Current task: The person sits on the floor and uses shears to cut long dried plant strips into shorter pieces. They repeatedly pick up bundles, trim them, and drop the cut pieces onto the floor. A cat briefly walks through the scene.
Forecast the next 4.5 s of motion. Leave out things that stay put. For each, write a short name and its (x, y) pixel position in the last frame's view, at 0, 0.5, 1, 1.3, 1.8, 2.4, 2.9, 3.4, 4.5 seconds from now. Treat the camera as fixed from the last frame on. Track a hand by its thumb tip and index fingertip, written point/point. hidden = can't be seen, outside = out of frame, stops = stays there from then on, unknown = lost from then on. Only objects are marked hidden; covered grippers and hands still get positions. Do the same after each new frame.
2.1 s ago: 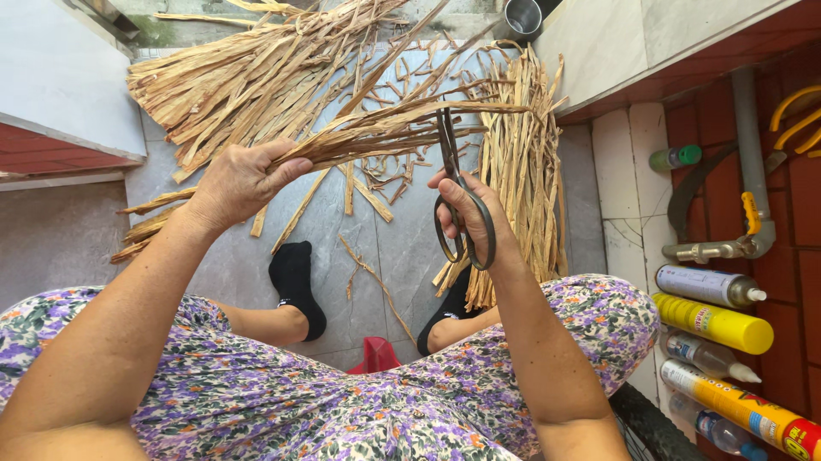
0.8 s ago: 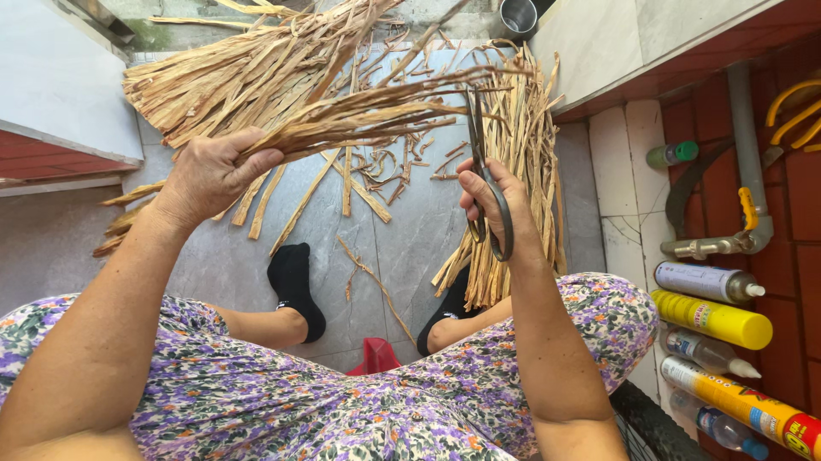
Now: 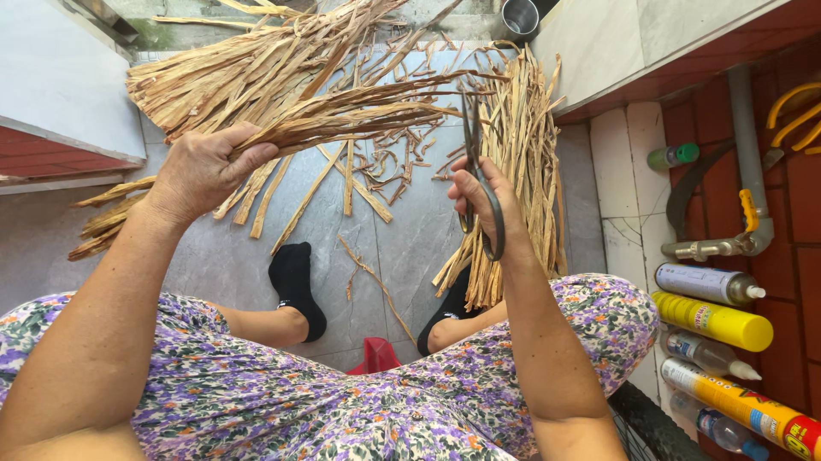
large metal shears: (475, 166) (493, 156) (482, 159) (499, 159) (469, 166) (476, 155) (500, 143) (530, 138) (819, 289)
bundle of dried plant strips: (282, 133) (276, 133) (278, 140) (255, 119) (263, 135) (281, 170) (278, 177) (266, 155) (505, 191)
left hand: (274, 152)/(267, 138) (267, 149)/(261, 139) (266, 154)/(262, 144) (247, 136)/(240, 130) (251, 147)/(247, 134) (273, 178)/(265, 175) (278, 187)/(276, 177) (269, 166)/(263, 160) (520, 217)/(507, 181)
right hand: (458, 173)/(455, 171) (477, 163)/(471, 163) (467, 165)/(463, 167) (483, 163)/(475, 167) (462, 166)/(452, 172) (463, 160)/(457, 154) (494, 149)/(481, 141) (517, 140)/(508, 137) outside/(809, 274)

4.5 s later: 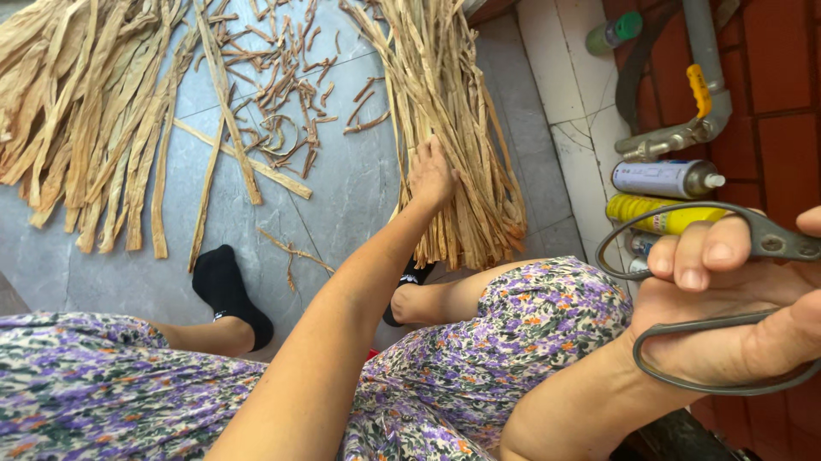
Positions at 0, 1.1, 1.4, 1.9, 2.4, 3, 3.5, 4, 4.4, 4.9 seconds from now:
large metal shears: (763, 271) (514, 162) (487, 153) (481, 153) (481, 155) (532, 189) (534, 195) (456, 198) (297, 250) (319, 312)
bundle of dried plant strips: hidden hidden (219, 160) (180, 140) (201, 140) (90, 142) (132, 157) (104, 182) (176, 188) (158, 235)
left hand: (456, 169)/(432, 132) (229, 216)/(208, 202) (225, 212)/(210, 204) (195, 190)/(150, 161) (187, 188)/(172, 168) (127, 162)/(114, 150) (204, 201)/(185, 195) (202, 193)/(204, 191) (250, 198)/(282, 172) (65, 160)/(108, 170)
right hand: (789, 294)/(754, 245) (508, 190)/(512, 148) (474, 180)/(487, 140) (454, 174)/(474, 139) (456, 175)/(473, 140) (501, 207)/(501, 155) (505, 208)/(499, 160) (412, 215)/(424, 177) (281, 286)/(295, 228) (293, 341)/(296, 298)

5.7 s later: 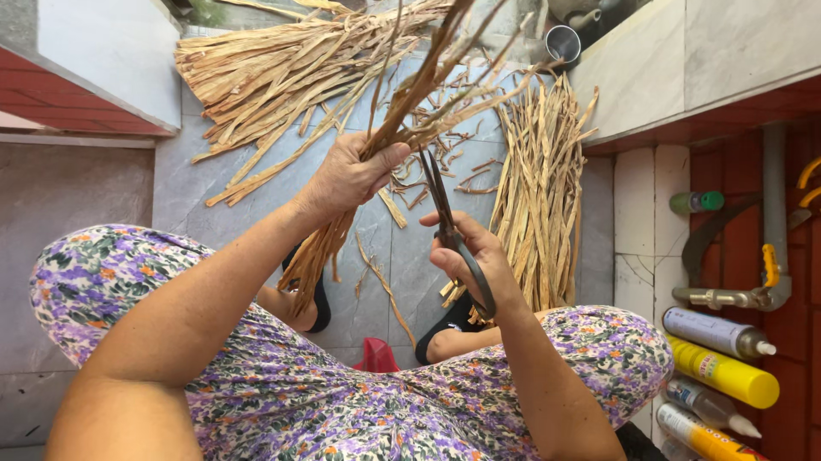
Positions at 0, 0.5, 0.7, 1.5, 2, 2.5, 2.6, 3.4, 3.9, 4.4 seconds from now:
large metal shears: (450, 234) (454, 229) (458, 217) (475, 204) (487, 201) (488, 198) (489, 197) (503, 194) (512, 188) (490, 183)
bundle of dried plant strips: (378, 147) (392, 148) (392, 148) (368, 140) (358, 137) (341, 128) (342, 130) (339, 140) (345, 156) (353, 176)
left hand: (405, 147)/(406, 163) (405, 152)/(421, 161) (407, 154)/(415, 171) (388, 152)/(389, 163) (381, 148)/(373, 164) (361, 141)/(354, 159) (361, 143)/(351, 161) (363, 158)/(363, 170) (365, 178)/(361, 189) (364, 196)/(362, 207)
right hand: (432, 252)/(429, 222) (423, 239)/(439, 204) (427, 229)/(459, 192) (451, 219)/(458, 193) (460, 214)/(468, 197) (471, 206)/(466, 192) (471, 206)/(466, 195) (481, 198)/(480, 189) (494, 195)/(490, 185) (481, 199)/(470, 187)

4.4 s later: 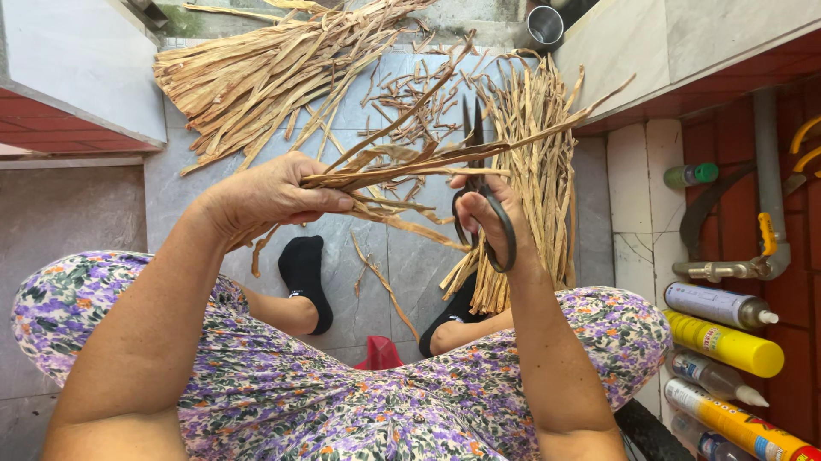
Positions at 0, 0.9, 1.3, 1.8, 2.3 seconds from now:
large metal shears: (476, 178) (483, 190) (504, 172) (454, 204) (460, 200)
bundle of dried plant strips: (336, 183) (326, 180) (316, 196) (310, 182) (292, 188)
left hand: (349, 202)/(349, 213) (352, 165)/(343, 198) (361, 186)/(356, 206) (343, 158)/(323, 201) (348, 170)/(344, 188)
right hand: (467, 195)/(456, 183) (454, 201)/(461, 184) (484, 179)/(483, 171) (433, 218)/(441, 199) (434, 220)/(446, 196)

